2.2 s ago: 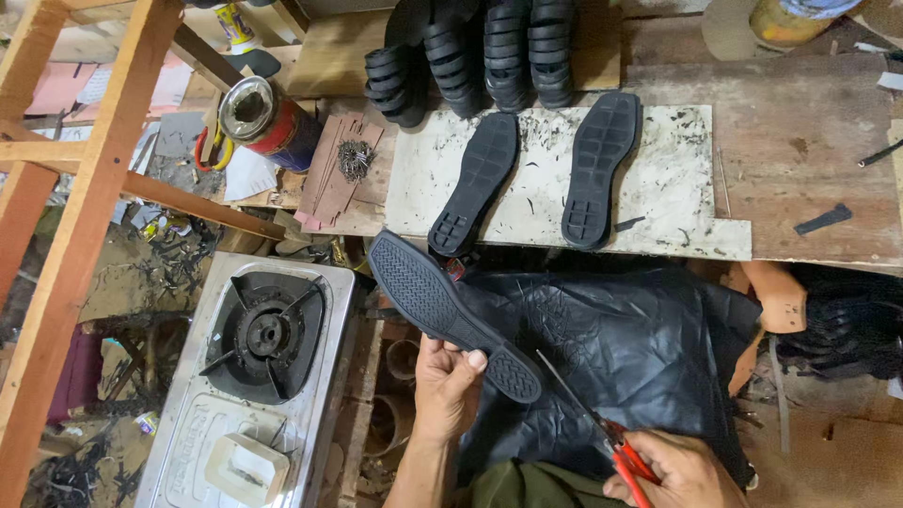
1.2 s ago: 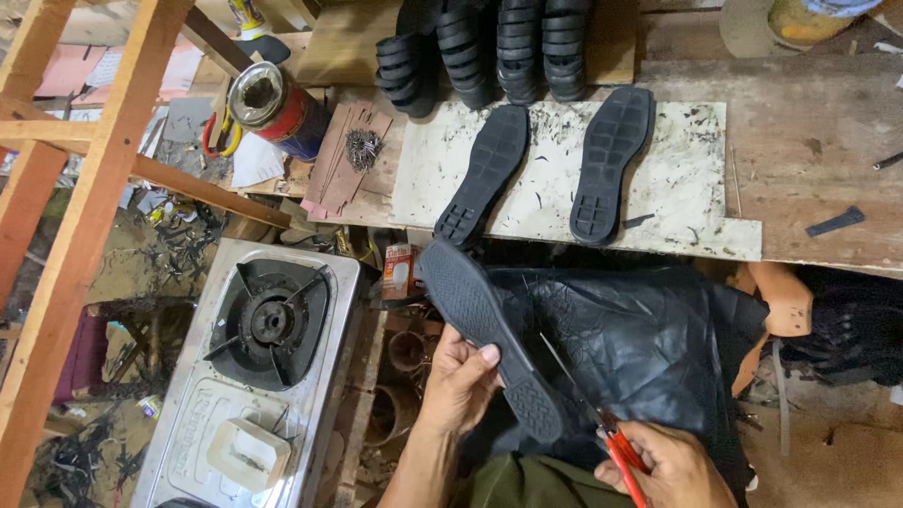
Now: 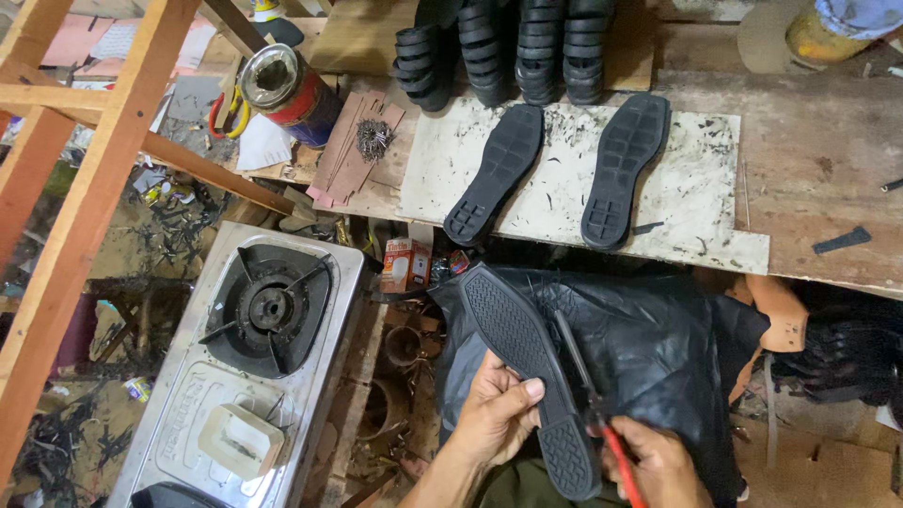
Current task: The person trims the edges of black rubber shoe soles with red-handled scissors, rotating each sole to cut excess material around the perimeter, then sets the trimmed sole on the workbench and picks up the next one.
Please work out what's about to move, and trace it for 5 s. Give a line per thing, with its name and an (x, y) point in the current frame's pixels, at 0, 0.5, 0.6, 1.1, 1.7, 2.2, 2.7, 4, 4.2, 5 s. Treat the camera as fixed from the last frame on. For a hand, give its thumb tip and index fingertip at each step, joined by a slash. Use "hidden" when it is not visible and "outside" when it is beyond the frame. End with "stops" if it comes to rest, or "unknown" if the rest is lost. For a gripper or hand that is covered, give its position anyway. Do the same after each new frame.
black rubber shoe sole: (536, 373) (524, 365) (523, 364) (532, 380) (536, 392) (511, 374) (517, 386) (515, 410) (545, 430) (547, 491)
red-handled scissors: (600, 421) (592, 420) (587, 409) (580, 404) (584, 407) (598, 409) (597, 412) (621, 440) (631, 420) (686, 357)
left hand: (537, 386)/(528, 332) (510, 354)/(504, 314) (511, 358)/(505, 317) (524, 374)/(520, 330) (525, 391)/(527, 347) (498, 359)/(506, 339) (511, 378)/(522, 367) (505, 407)/(515, 396) (531, 430)/(543, 418) (547, 500)/(578, 486)
right hand: (603, 446)/(593, 428) (577, 453)/(592, 424) (575, 450)/(594, 409) (560, 447)/(583, 387) (571, 459)/(588, 395) (583, 456)/(601, 416) (584, 473)/(599, 398) (632, 507)/(636, 456) (610, 472)/(613, 422) (636, 398)/(646, 372)

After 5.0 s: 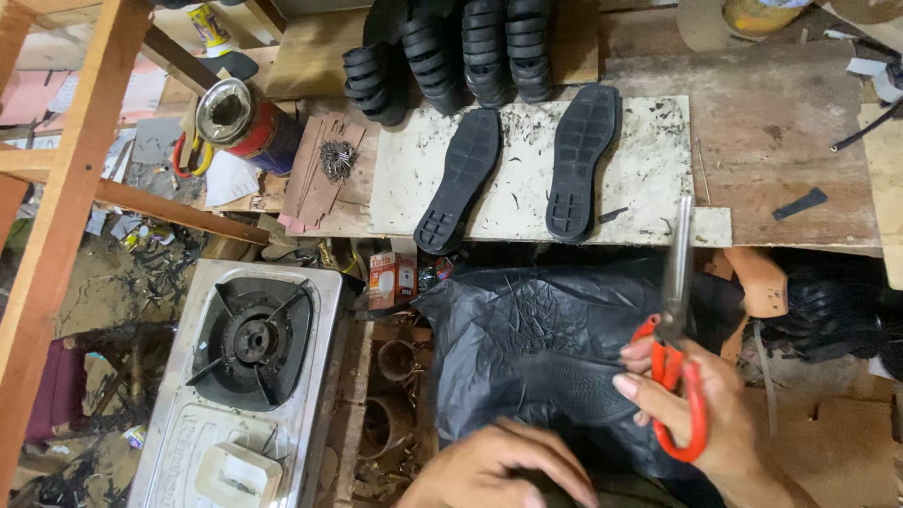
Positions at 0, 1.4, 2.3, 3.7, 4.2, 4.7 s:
black rubber shoe sole: (545, 488) (447, 341) (469, 358) (486, 370) (520, 404) (530, 409)
red-handled scissors: (669, 336) (592, 423) (588, 423) (597, 432) (580, 432) (577, 427)
left hand: (545, 497)/(575, 478) (466, 365)/(436, 319) (485, 388)/(464, 332) (467, 372)/(475, 341) (502, 379)/(499, 341) (518, 390)/(516, 343)
right hand: (626, 383)/(633, 356) (584, 478)/(594, 418) (584, 480)/(595, 416) (601, 482)/(603, 441) (576, 472)/(579, 429) (579, 463)/(570, 409)

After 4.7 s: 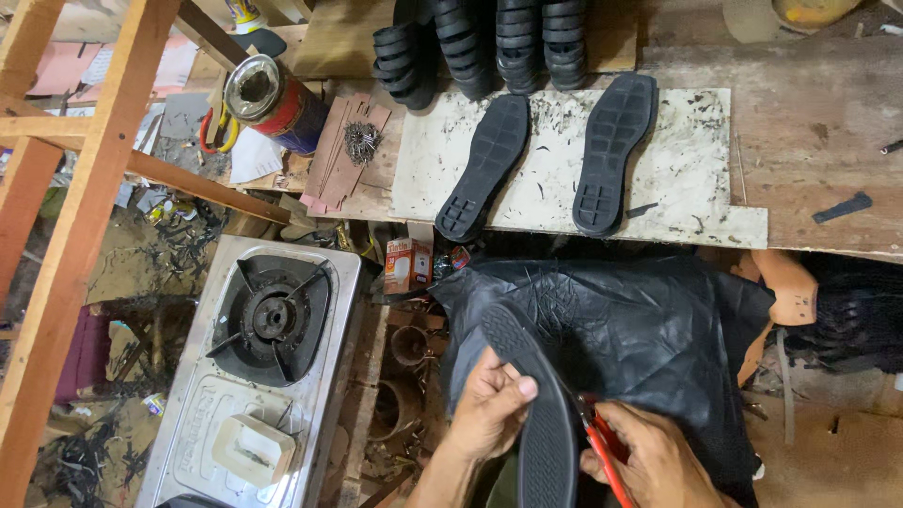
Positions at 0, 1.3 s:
black rubber shoe sole: (543, 402) (523, 376)
red-handled scissors: (588, 423) (592, 393)
left hand: (533, 383)/(532, 335) (505, 364)/(516, 339)
right hand: (589, 459)/(583, 405) (581, 452)/(592, 385)

